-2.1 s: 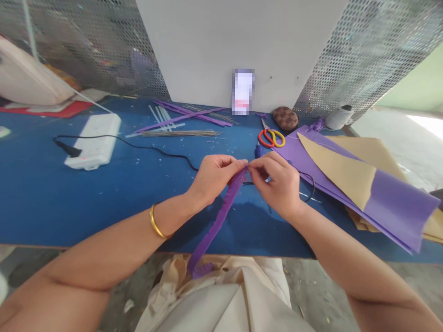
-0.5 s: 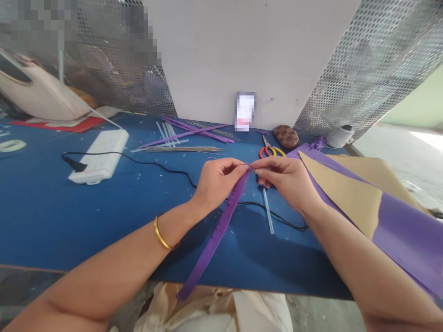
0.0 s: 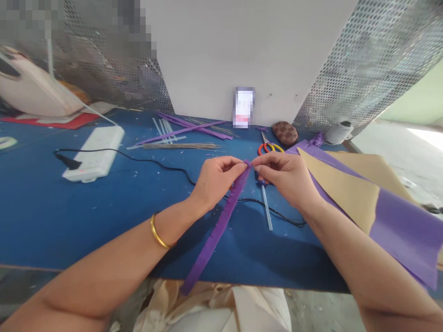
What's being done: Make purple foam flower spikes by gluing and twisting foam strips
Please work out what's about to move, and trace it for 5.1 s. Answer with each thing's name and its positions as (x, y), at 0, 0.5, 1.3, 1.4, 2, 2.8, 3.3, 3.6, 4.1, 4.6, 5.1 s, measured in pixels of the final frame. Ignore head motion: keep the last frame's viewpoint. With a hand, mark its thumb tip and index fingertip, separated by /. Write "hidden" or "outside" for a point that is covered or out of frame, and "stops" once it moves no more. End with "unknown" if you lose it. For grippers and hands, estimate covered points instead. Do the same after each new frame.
thin metal stem wire: (293, 183) (319, 194) (308, 189) (311, 194) hidden hidden (316, 208) (314, 203) (312, 200) hidden hidden
left hand: (250, 165)/(249, 172) (246, 167)/(243, 180) (247, 163)/(240, 176) (247, 161)/(242, 175) (248, 168)/(247, 175) (250, 161)/(249, 177) (252, 171)/(251, 175) (250, 172)/(249, 177) stops
right hand: (257, 169)/(252, 167) (257, 169)/(247, 169) (256, 175)/(242, 172) (258, 170)/(245, 167) (250, 171)/(252, 173) (251, 166)/(256, 172) (256, 167)/(256, 173) (258, 169)/(253, 174) (256, 172)/(249, 176) (252, 171)/(254, 174) (249, 173)/(253, 175)

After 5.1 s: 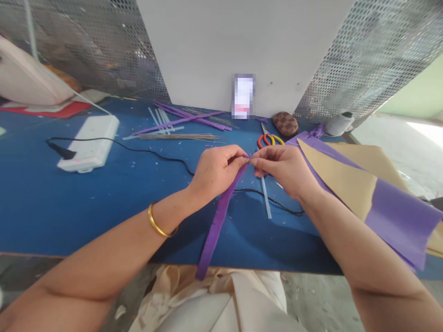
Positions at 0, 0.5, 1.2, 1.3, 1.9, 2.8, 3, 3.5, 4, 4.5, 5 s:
purple fringed foam strip: (219, 218) (224, 215) (229, 218) (227, 217) (223, 218) (221, 214) stops
thin metal stem wire: hidden hidden hidden hidden (276, 203) (288, 204) (285, 202) (289, 205) (289, 212) (288, 214) (271, 174)
blue hot glue gun: (266, 168) (266, 168) (266, 168) (266, 168) (266, 168) (266, 168) (266, 168) (266, 168) (266, 168) (264, 164) (348, 126)
left hand: (247, 158)/(247, 163) (253, 156)/(253, 162) (251, 155)/(248, 168) (249, 154)/(247, 167) (248, 157)/(245, 168) (252, 152)/(249, 157) (251, 150)/(247, 156) (253, 150)/(249, 161) (251, 153)/(245, 157) (250, 152)/(247, 158) (234, 137)/(233, 143)
right hand: (249, 162)/(253, 164) (254, 154)/(258, 157) (257, 160)/(250, 164) (255, 160)/(247, 162) (248, 158)/(254, 162) (250, 154)/(253, 160) (250, 159)/(253, 162) (251, 164)/(252, 166) (276, 152)/(271, 151) (278, 174)/(270, 167) (324, 143)/(312, 148)

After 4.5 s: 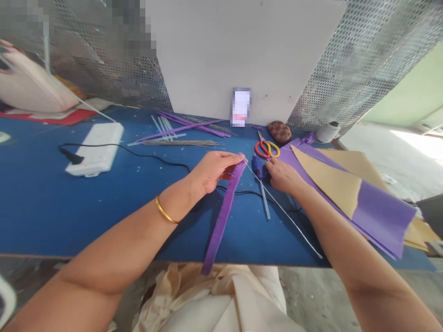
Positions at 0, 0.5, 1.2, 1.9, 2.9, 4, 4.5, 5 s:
thin metal stem wire: (284, 210) (268, 176) hidden hidden (258, 166) (260, 167) (265, 169) (268, 171)
blue hot glue gun: (261, 168) (321, 137) (265, 177) (265, 177) (264, 178) (261, 184) (259, 187) (258, 189)
left hand: (250, 157)/(246, 162) (235, 144)/(233, 149) (241, 145)/(239, 150) (242, 145)/(241, 152) (240, 144)/(239, 149) (237, 142)/(235, 146) (236, 140)/(233, 144) (233, 140)/(231, 145)
right hand: (274, 177)/(266, 171) (311, 149)/(302, 153) (253, 193)/(262, 190) (251, 192)/(264, 190) (250, 193)/(265, 193) (247, 196)/(270, 196) (246, 197)/(269, 199) (246, 200)/(268, 199)

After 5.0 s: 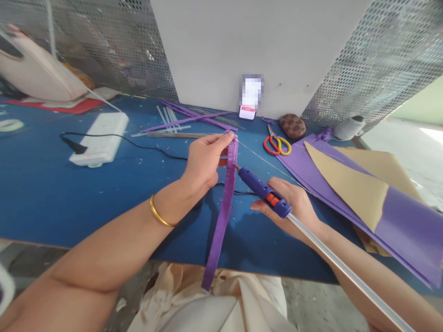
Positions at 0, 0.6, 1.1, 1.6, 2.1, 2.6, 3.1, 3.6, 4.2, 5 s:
purple fringed foam strip: (224, 212) (222, 211) (226, 213) (238, 222) (243, 226) (246, 228) (247, 228) (248, 226) stops
thin metal stem wire: (278, 172) (281, 168) (272, 168) (298, 221) (303, 233) (294, 236) (297, 239) (301, 231) (298, 219) (295, 203)
blue hot glue gun: (265, 193) (264, 182) (263, 170) (267, 168) stops
left hand: (239, 133)/(237, 139) (232, 134)/(232, 138) (241, 138)/(239, 144) (268, 164)/(267, 169) (271, 176)/(271, 169) (276, 186)/(267, 165) (273, 186)/(268, 167) (275, 180)/(270, 188) (270, 183)/(268, 189) (272, 175)/(267, 184)
right hand: (251, 204)/(276, 204) (256, 191)/(270, 189) (270, 178)/(265, 169) (279, 167)/(275, 166) (270, 178)/(270, 181) (271, 186)/(270, 180) (271, 188)/(270, 184) (271, 180)/(273, 178) (275, 183)/(270, 185) (277, 176)/(273, 177)

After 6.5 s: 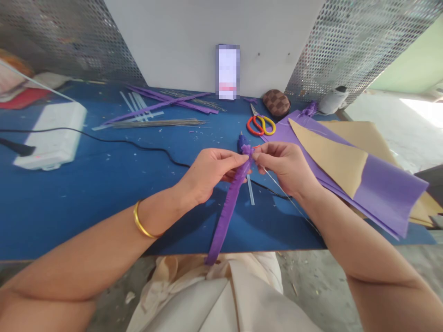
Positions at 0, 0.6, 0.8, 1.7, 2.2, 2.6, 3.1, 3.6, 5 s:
purple fringed foam strip: (230, 205) (230, 208) (231, 208) (230, 210) (229, 209) (232, 209) (236, 214) (228, 210) (207, 202)
thin metal stem wire: (289, 197) hidden hidden (284, 205) (285, 211) (292, 209) (297, 223) (254, 223) (244, 221)
left hand: (253, 156)/(253, 167) (253, 160)/(249, 169) (254, 156)/(249, 168) (248, 164)/(247, 174) (248, 161)/(246, 173) (252, 161)/(250, 170) (254, 165)/(253, 175) (256, 162)/(258, 174) (239, 151)/(239, 161)
right hand: (252, 156)/(256, 160) (255, 162)/(255, 166) (254, 163)/(252, 167) (248, 166)/(251, 168) (247, 165)/(252, 166) (250, 165)/(255, 166) (252, 161)/(247, 158) (259, 159)/(259, 158) (233, 138)/(240, 147)

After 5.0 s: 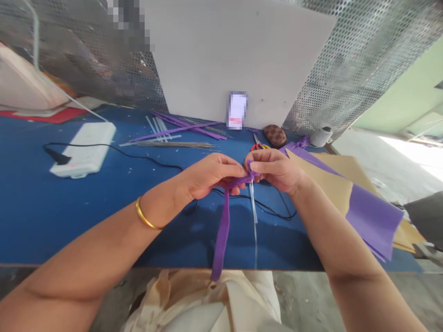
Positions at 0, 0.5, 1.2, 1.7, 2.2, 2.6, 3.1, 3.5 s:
thin metal stem wire: (255, 231) (251, 237) (248, 238) (247, 242) (248, 246) (249, 245) (243, 249) (243, 251)
right hand: (249, 166)/(252, 172) (241, 167)/(251, 171) (237, 167)/(250, 172) (248, 168)/(240, 165) (248, 168)/(246, 172) (251, 168)/(248, 172) (245, 173)/(252, 175) (240, 178)/(253, 177)

